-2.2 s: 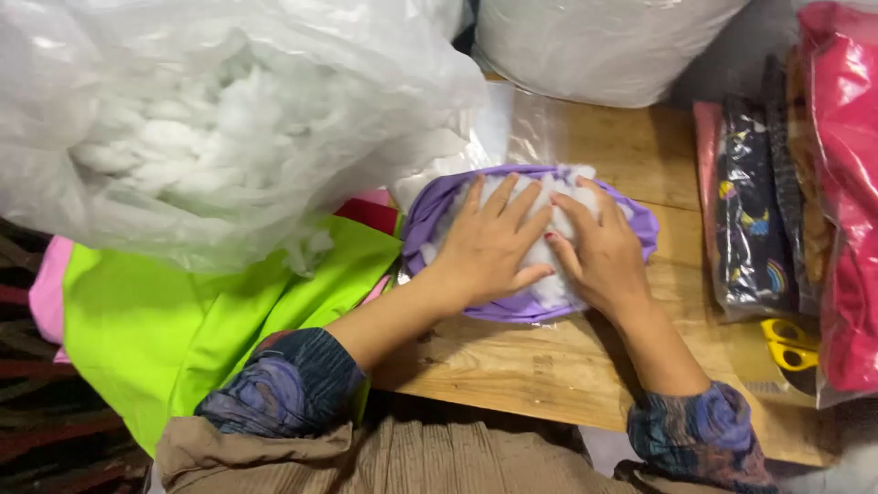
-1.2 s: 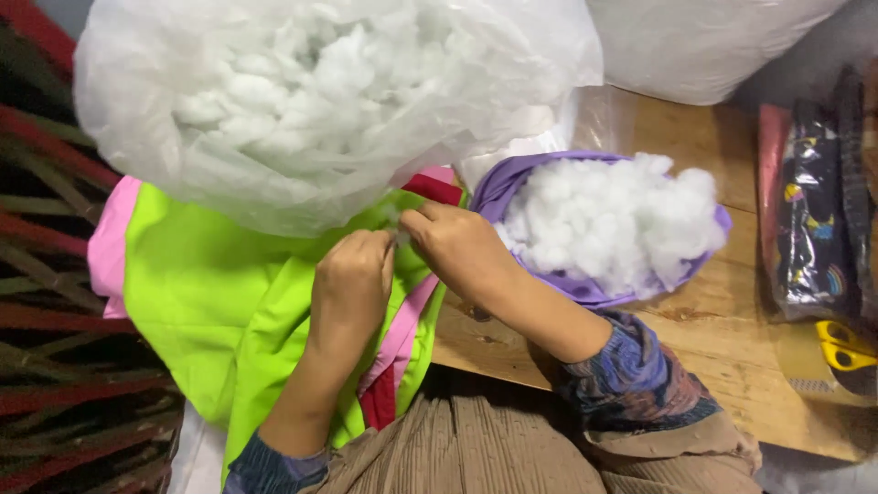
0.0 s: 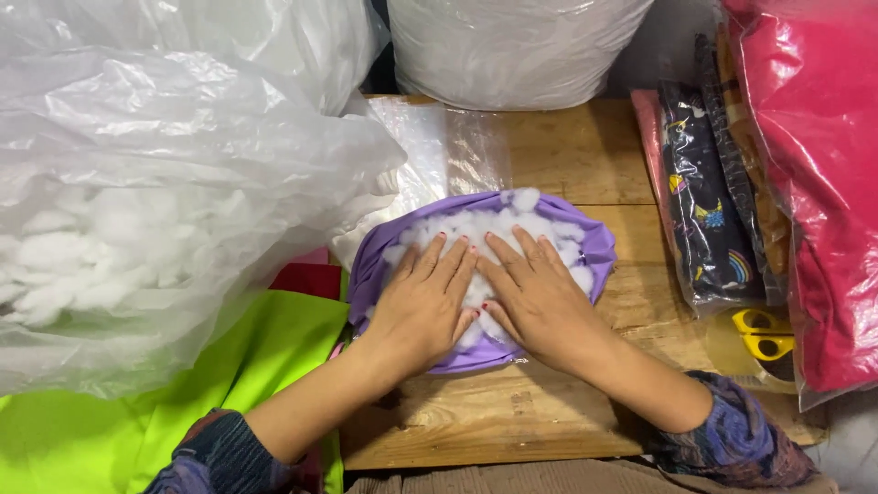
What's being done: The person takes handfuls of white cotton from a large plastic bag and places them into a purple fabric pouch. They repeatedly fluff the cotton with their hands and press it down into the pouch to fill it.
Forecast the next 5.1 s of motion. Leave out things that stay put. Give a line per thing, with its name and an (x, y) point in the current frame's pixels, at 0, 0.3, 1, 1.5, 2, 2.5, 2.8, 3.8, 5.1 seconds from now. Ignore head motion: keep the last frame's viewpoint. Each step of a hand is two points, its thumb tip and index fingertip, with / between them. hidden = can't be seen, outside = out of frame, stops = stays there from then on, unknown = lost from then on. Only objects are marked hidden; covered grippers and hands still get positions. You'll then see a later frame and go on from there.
handful of white cotton: hidden hidden hidden hidden hidden hidden hidden (3, 264) (456, 239)
left hand: (475, 314)/(470, 254) (516, 310)/(496, 218) (481, 310)/(468, 241) (535, 337)/(562, 260) (480, 333)/(499, 265) (510, 379)/(506, 293) (294, 402)/(256, 322) (31, 263)/(54, 243) (352, 228)/(424, 195)
right hand: (488, 308)/(478, 262) (527, 262)/(518, 204) (494, 273)/(491, 237) (563, 336)/(550, 241) (517, 321)/(496, 245) (510, 346)/(494, 270) (283, 358)/(247, 312) (65, 265)/(24, 255) (464, 256)/(483, 224)

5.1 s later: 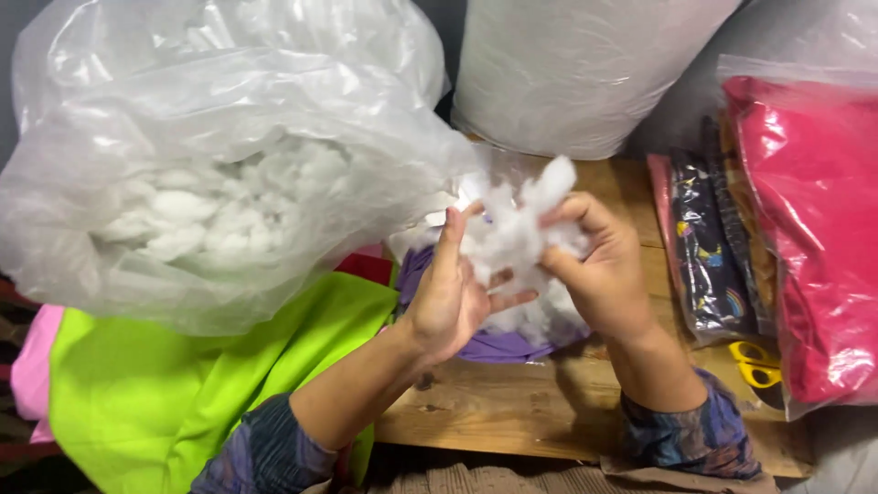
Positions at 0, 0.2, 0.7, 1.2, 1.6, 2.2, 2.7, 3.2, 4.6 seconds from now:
handful of white cotton: (521, 231) (530, 212) (533, 230) (553, 252) (529, 251) (544, 292) (521, 236) (522, 245) (546, 243)
left hand: (452, 207)/(492, 200) (522, 205)/(533, 185) (545, 245)/(550, 233) (556, 278)/(507, 275) (539, 276)/(516, 271) (533, 300)/(527, 293) (516, 242)/(498, 225) (539, 253)/(515, 239) (527, 255)/(510, 236)
right hand: (527, 244)/(545, 220) (533, 255)/(530, 226) (594, 282)/(579, 248) (601, 249)/(599, 242) (688, 235)/(688, 220) (570, 274)/(569, 267) (639, 294)/(657, 247) (551, 274)/(548, 270) (626, 250)/(616, 244)

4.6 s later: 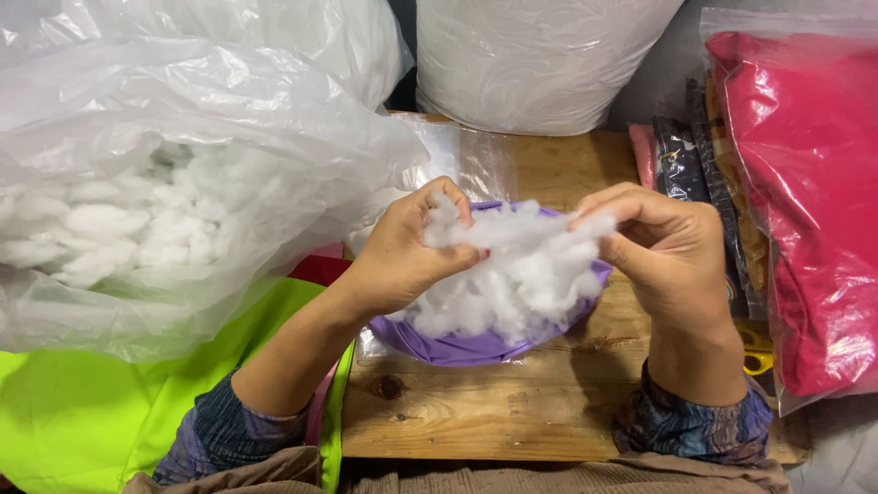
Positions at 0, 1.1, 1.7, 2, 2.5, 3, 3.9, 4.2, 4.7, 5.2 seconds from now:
handful of white cotton: (505, 236) (482, 252) (462, 219) (479, 240) (461, 223) (483, 234) (509, 244) (499, 236) (717, 254) (503, 280)
left hand: (486, 250)/(463, 230) (477, 275)/(485, 216) (474, 230)/(461, 187) (490, 254)/(478, 199) (460, 218)/(449, 175) (477, 244)/(471, 188) (505, 276)/(506, 213) (493, 249)/(487, 232) (465, 222)/(461, 222) (495, 285)/(483, 275)
right hand: (594, 240)/(585, 232) (507, 271)/(498, 255) (599, 263)/(599, 258) (522, 260)/(523, 252) (590, 259)/(588, 245) (526, 245)/(524, 234) (554, 249)/(554, 241) (535, 245)/(537, 243) (750, 257)/(732, 230) (531, 285)/(524, 277)

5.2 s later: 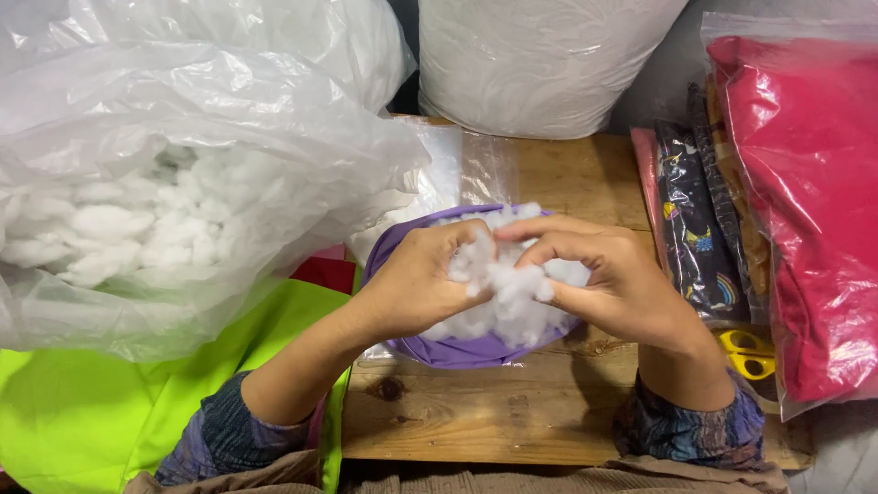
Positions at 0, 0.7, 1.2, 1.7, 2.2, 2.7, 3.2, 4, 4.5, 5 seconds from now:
handful of white cotton: (502, 281) (508, 256) (469, 264) (444, 215) (472, 229) (488, 229) (471, 234) (439, 224) (479, 231) (475, 228)
left hand: (494, 286)/(483, 276) (453, 267)/(461, 237) (454, 290)/(461, 267) (472, 213)/(475, 202) (478, 256)/(489, 212) (478, 249)/(478, 219) (483, 240)/(479, 223) (451, 191)/(449, 211) (484, 239)/(467, 214) (476, 218)/(472, 220)
right hand: (530, 286)/(523, 278) (576, 255)/(573, 233) (485, 299)/(473, 280) (526, 294)/(514, 220) (525, 256)/(514, 239) (557, 241)/(559, 220) (507, 272)/(504, 256) (459, 298)/(448, 299) (527, 254)/(516, 249) (537, 263)/(532, 257)

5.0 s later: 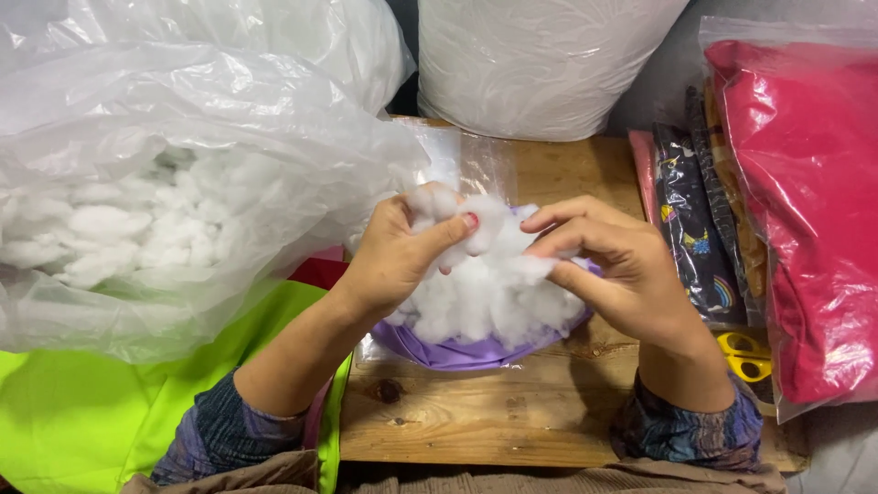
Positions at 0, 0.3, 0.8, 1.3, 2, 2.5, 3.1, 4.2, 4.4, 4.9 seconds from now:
handful of white cotton: (475, 231) (490, 230) (487, 244) (484, 241) (480, 239) (470, 255) (455, 234) (491, 257) (490, 261) (485, 283)
left hand: (476, 221)/(472, 223) (481, 225)/(477, 223) (506, 284)/(504, 243) (483, 266)/(482, 257) (440, 226)/(431, 216) (469, 275)/(471, 253) (462, 266)/(479, 193) (515, 298)/(509, 252) (501, 290)/(493, 270) (497, 306)/(492, 283)
right hand: (536, 266)/(532, 260) (547, 250)/(555, 245) (516, 250)/(534, 233) (530, 251)/(536, 207) (625, 268)/(637, 211) (495, 273)/(490, 261) (517, 253)/(511, 216) (530, 250)/(535, 243) (555, 242)/(559, 241) (486, 295)/(495, 301)

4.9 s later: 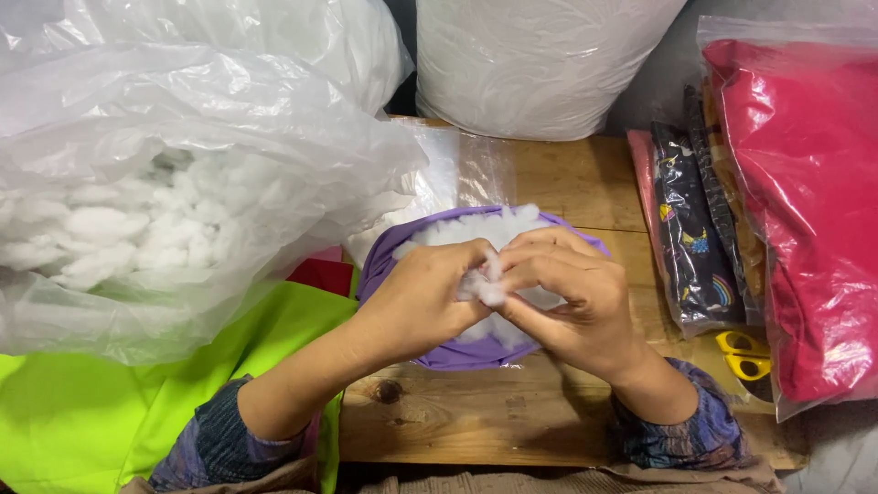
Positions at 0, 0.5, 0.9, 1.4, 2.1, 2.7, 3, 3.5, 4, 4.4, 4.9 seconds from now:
handful of white cotton: (484, 280) (527, 247) (528, 240) (634, 268) (647, 208) (467, 267) (470, 274) (532, 232) (510, 275) (545, 227) (541, 237)
left hand: (496, 303)/(491, 280) (499, 287)/(505, 249) (491, 259)/(493, 257) (471, 225)/(467, 227) (471, 239)/(481, 208) (459, 223)/(465, 205) (458, 249)/(479, 207) (481, 249)/(475, 192) (490, 289)/(517, 222) (495, 263)/(499, 226) (476, 223)/(487, 223)
right hand: (485, 292)/(494, 298) (571, 240)/(613, 205) (576, 240)/(624, 187) (634, 287)/(662, 247) (668, 230)/(696, 219) (499, 287)/(501, 220) (486, 282)/(485, 242) (585, 232)/(595, 227) (527, 279)/(531, 275) (580, 241)/(605, 238) (591, 250)/(612, 243)

